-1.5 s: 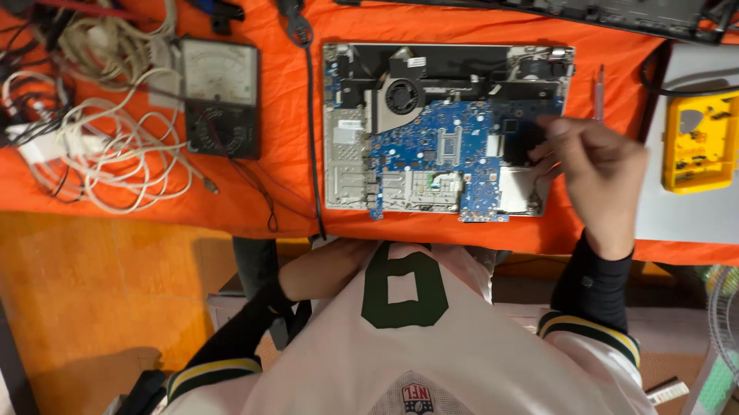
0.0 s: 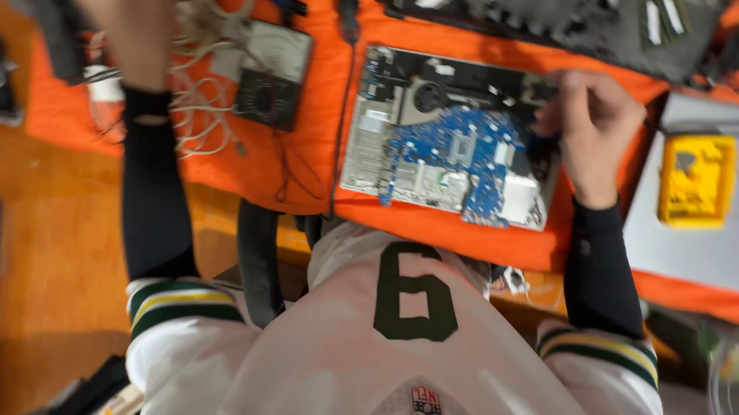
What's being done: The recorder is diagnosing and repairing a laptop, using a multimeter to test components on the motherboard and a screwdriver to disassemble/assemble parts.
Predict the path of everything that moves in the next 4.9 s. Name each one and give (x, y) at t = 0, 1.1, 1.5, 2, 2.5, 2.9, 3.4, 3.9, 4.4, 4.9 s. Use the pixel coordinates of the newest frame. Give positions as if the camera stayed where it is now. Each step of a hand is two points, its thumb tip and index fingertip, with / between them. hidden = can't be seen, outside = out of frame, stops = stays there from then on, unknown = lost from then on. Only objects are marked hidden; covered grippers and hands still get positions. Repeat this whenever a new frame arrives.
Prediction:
red multimeter probe: hidden (535, 136) (496, 174) (476, 183) (472, 182) stops
black multimeter probe: hidden (474, 93) (434, 106) (434, 134) stops
right hand: (576, 81)/(556, 89) (501, 120)/(505, 108) (483, 171)/(474, 159) (461, 183)/(458, 177) stops

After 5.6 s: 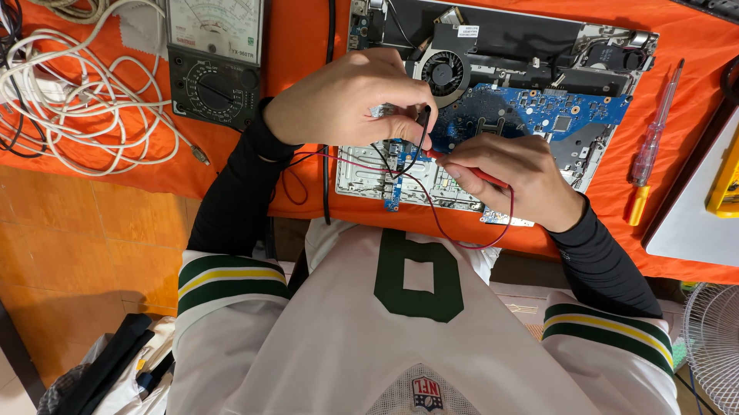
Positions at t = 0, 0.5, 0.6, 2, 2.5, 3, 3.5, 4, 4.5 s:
red multimeter probe: (470, 169) (470, 171) (470, 171) (467, 174) (468, 175) (466, 178) (464, 188) (559, 169) (612, 189)
black multimeter probe: (423, 119) (422, 121) (422, 121) (420, 127) (423, 128) (423, 129) (424, 133) (431, 120) (464, 146)
left hand: (424, 139)/(423, 129) (424, 141)/(423, 131) (425, 140)/(424, 130) (422, 152)/(424, 137) (424, 150)/(426, 136) (425, 154)/(427, 139) (425, 155)/(427, 141) (443, 148)/(449, 122) (485, 165)/(485, 139)
right hand: (453, 171)/(453, 163) (452, 174)/(452, 165) (452, 174)/(452, 165) (450, 179)/(450, 169) (451, 178)/(450, 168) (450, 180)/(449, 172) (450, 187)/(453, 179) (527, 183)/(528, 172) (600, 187)/(592, 176)

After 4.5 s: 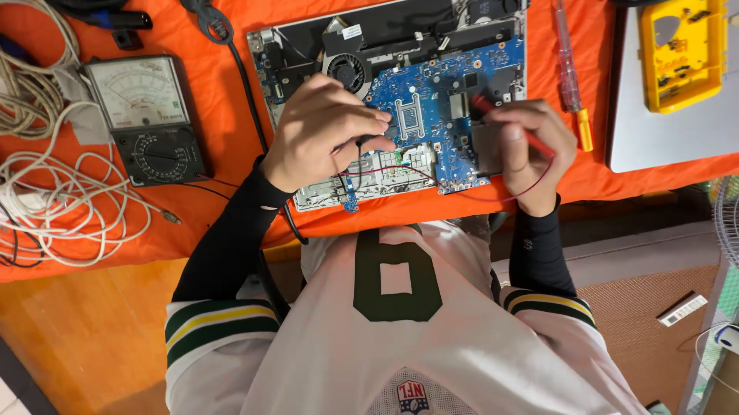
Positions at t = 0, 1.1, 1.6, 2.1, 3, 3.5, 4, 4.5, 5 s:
red multimeter probe: (514, 127) (523, 15) (547, 32) (501, 157) (471, 160) (475, 165) (472, 165) (464, 160) (472, 153)
black multimeter probe: (365, 139) (456, 27) (440, 47) (439, 87) (442, 100) (445, 108) (447, 116) (443, 111) (442, 102)
left hand: (392, 148)/(378, 127) (478, 42)/(463, 24) (464, 68)/(451, 47) (456, 99)/(452, 82) (454, 111)/(451, 101) (459, 119)/(449, 100) (451, 131)/(461, 117) (444, 120)/(456, 109) (450, 106)/(453, 96)
right hand: (501, 129)/(495, 122) (508, 10)/(495, 27) (526, 36)/(511, 44) (499, 143)/(492, 137) (463, 158)/(455, 145) (465, 148)/(456, 136) (464, 147)/(457, 139) (457, 148)/(453, 138) (459, 143)/(457, 131)

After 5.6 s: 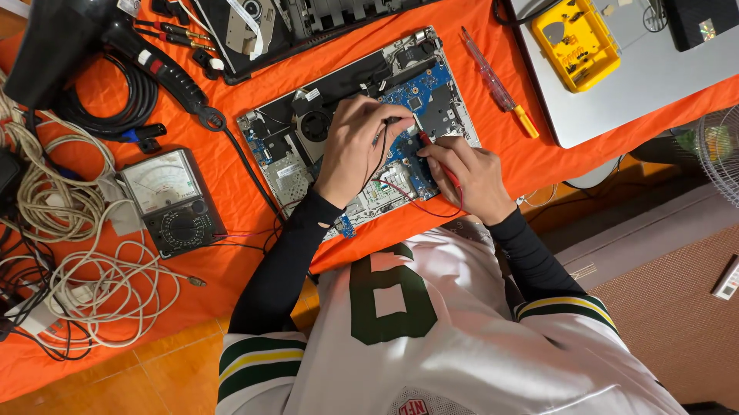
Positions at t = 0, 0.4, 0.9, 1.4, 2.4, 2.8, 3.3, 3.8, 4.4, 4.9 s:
red multimeter probe: (441, 164) (440, 163) (441, 164) (445, 162) (447, 163) (448, 163) (465, 127) (459, 131) (462, 134) (458, 138)
right hand: (430, 158)/(424, 150) (429, 159)/(423, 150) (431, 159)/(426, 153) (433, 156)/(429, 149) (433, 156)/(430, 148) (434, 156)/(430, 148) (455, 120)/(446, 110) (444, 126)/(438, 115) (449, 127)/(443, 122) (445, 132)/(438, 127)

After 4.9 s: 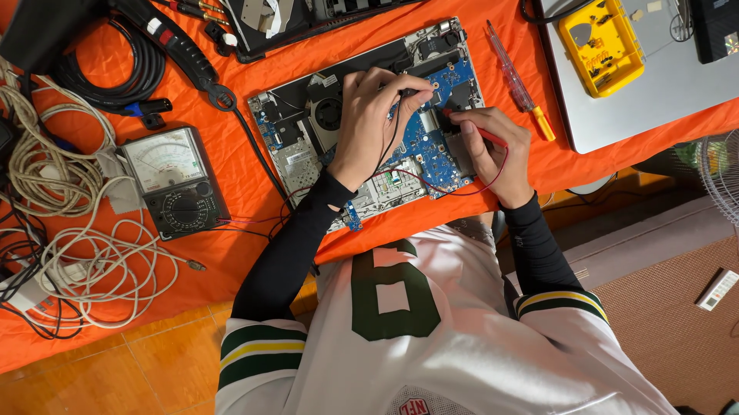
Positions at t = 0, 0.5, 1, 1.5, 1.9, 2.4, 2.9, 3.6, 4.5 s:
red multimeter probe: (478, 129) (477, 129) (479, 128) (479, 126) (478, 129) (481, 126) (486, 122) (487, 124) (478, 149)
black multimeter probe: (410, 92) (410, 92) (410, 94) (408, 93) (408, 92) (401, 95) (400, 96) (401, 96) (406, 109)
left hand: (428, 96)/(424, 87) (427, 96)/(425, 87) (428, 96)/(426, 87) (426, 97)/(424, 89) (427, 98)/(425, 89) (420, 99)/(418, 90) (420, 100)/(418, 91) (420, 102)/(418, 93) (425, 115)/(421, 111)
right hand: (465, 122)/(457, 116) (465, 122)/(457, 116) (466, 120)/(459, 115) (467, 120)/(459, 114) (466, 121)/(458, 116) (469, 117)/(462, 113) (474, 116)/(466, 110) (475, 116)/(466, 114) (463, 140)/(457, 136)

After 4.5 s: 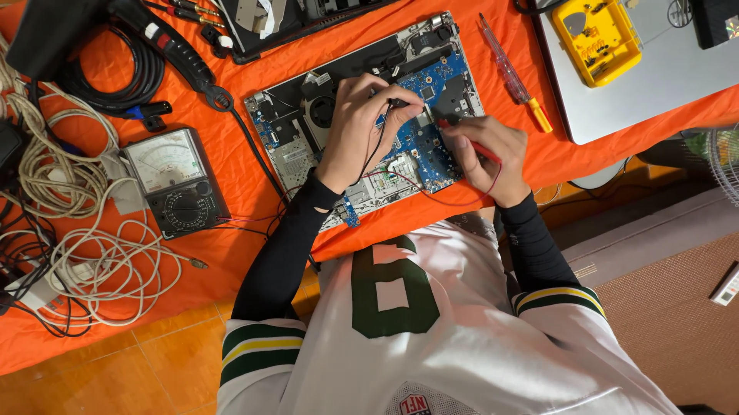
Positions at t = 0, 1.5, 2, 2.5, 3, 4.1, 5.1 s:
red multimeter probe: (472, 143) (490, 212) (405, 215) (401, 205) (399, 202) (444, 75) (375, 191)
black multimeter probe: (400, 104) (349, 200) (314, 209) (338, 207) (342, 199) (286, 106) (321, 123)
left hand: (418, 110)/(414, 105) (367, 197)/(363, 185) (331, 195)/(325, 191) (355, 202)/(346, 192) (359, 194)/(351, 182) (306, 116)/(296, 96) (328, 146)/(315, 136)
right hand: (457, 134)/(451, 130) (470, 198)/(467, 196) (397, 210)/(389, 203) (395, 204)/(384, 192) (393, 203)/(384, 189) (441, 67)/(437, 78) (366, 191)/(357, 188)

